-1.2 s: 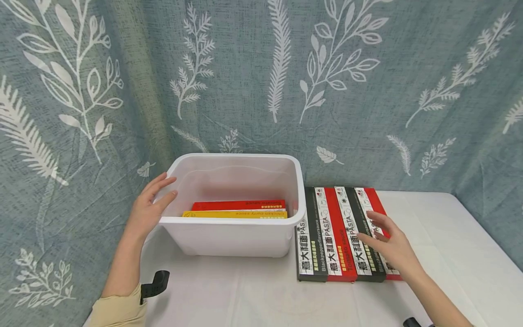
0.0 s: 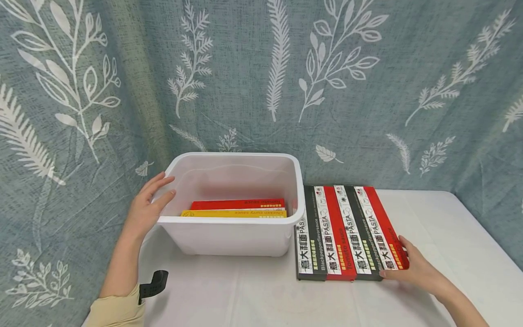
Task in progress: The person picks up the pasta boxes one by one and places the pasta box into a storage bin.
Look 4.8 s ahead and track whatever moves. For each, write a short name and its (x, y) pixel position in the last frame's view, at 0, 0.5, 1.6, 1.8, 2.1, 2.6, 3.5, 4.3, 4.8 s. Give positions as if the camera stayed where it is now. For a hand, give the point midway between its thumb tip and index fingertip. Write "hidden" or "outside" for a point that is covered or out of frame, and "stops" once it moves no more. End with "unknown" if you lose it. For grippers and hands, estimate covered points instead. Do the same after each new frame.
red pasta box: (379, 227) (380, 227) (380, 227) (380, 227) (381, 227) (381, 226) (391, 219) (402, 215) (394, 201)
right hand: (376, 249) (377, 250) (378, 251) (379, 251) (380, 251) (381, 251) (397, 234) (416, 220) (420, 214)

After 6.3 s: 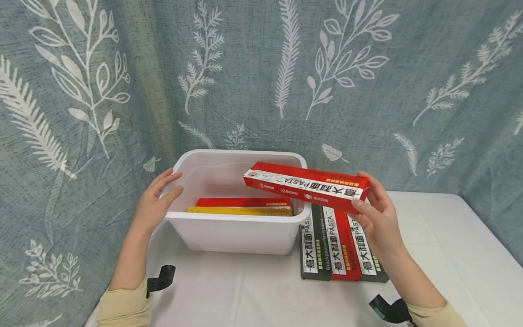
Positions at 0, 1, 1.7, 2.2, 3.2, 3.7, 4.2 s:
red pasta box: (306, 185) (274, 186) (258, 184) (245, 197) stops
right hand: (342, 182) (292, 171) (278, 169) (278, 170) (313, 183) (330, 203) (343, 219)

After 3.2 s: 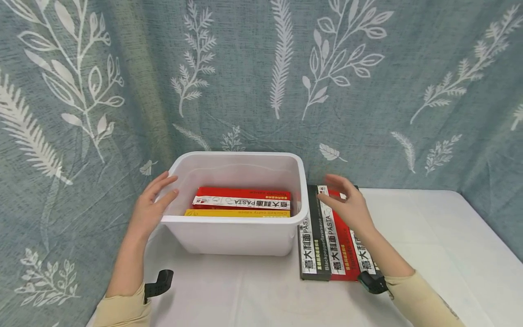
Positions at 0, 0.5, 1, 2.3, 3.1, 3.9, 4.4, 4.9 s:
black pasta box: (359, 238) (359, 238) (359, 238) (359, 227) (360, 227) (360, 225) (362, 224) (368, 221)
right hand: (310, 184) (327, 204) (341, 219) (349, 244) (353, 247) (352, 247) (360, 246) (368, 238)

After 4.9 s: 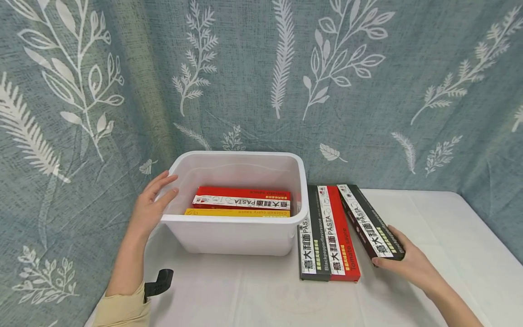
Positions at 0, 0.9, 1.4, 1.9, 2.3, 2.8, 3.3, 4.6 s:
black pasta box: (369, 222) (382, 211) (389, 205) (380, 187) (345, 187) (300, 196) (287, 195) (237, 209)
right hand: (367, 238) (387, 214) (404, 212) (415, 201) (387, 194) (342, 186) (319, 175) (285, 191)

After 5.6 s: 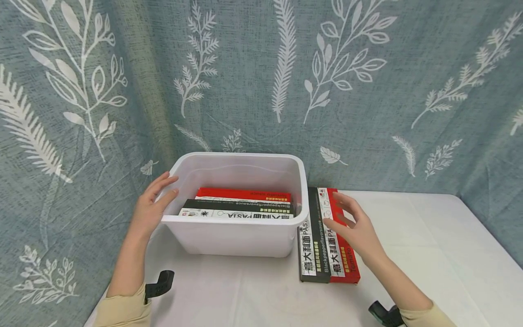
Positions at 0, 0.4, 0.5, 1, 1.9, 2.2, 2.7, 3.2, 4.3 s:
red pasta box: (337, 233) (337, 233) (337, 233) (337, 233) (339, 229) (339, 229) (340, 228) (339, 227) (344, 223)
right hand: (316, 205) (322, 216) (324, 219) (329, 234) (327, 247) (328, 247) (329, 247) (327, 248) (341, 245)

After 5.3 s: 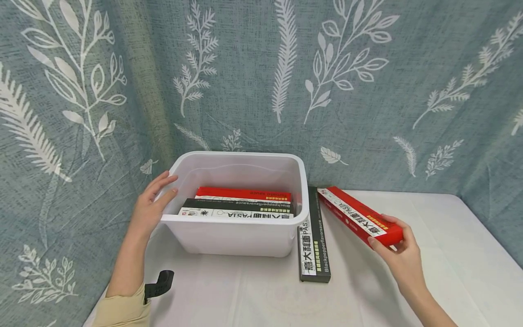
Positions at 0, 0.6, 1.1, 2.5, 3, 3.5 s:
red pasta box: (357, 215) (365, 197) (348, 185) (268, 182) (250, 183) (240, 191)
right hand: (364, 223) (385, 209) (380, 199) (291, 171) (279, 170) (285, 174)

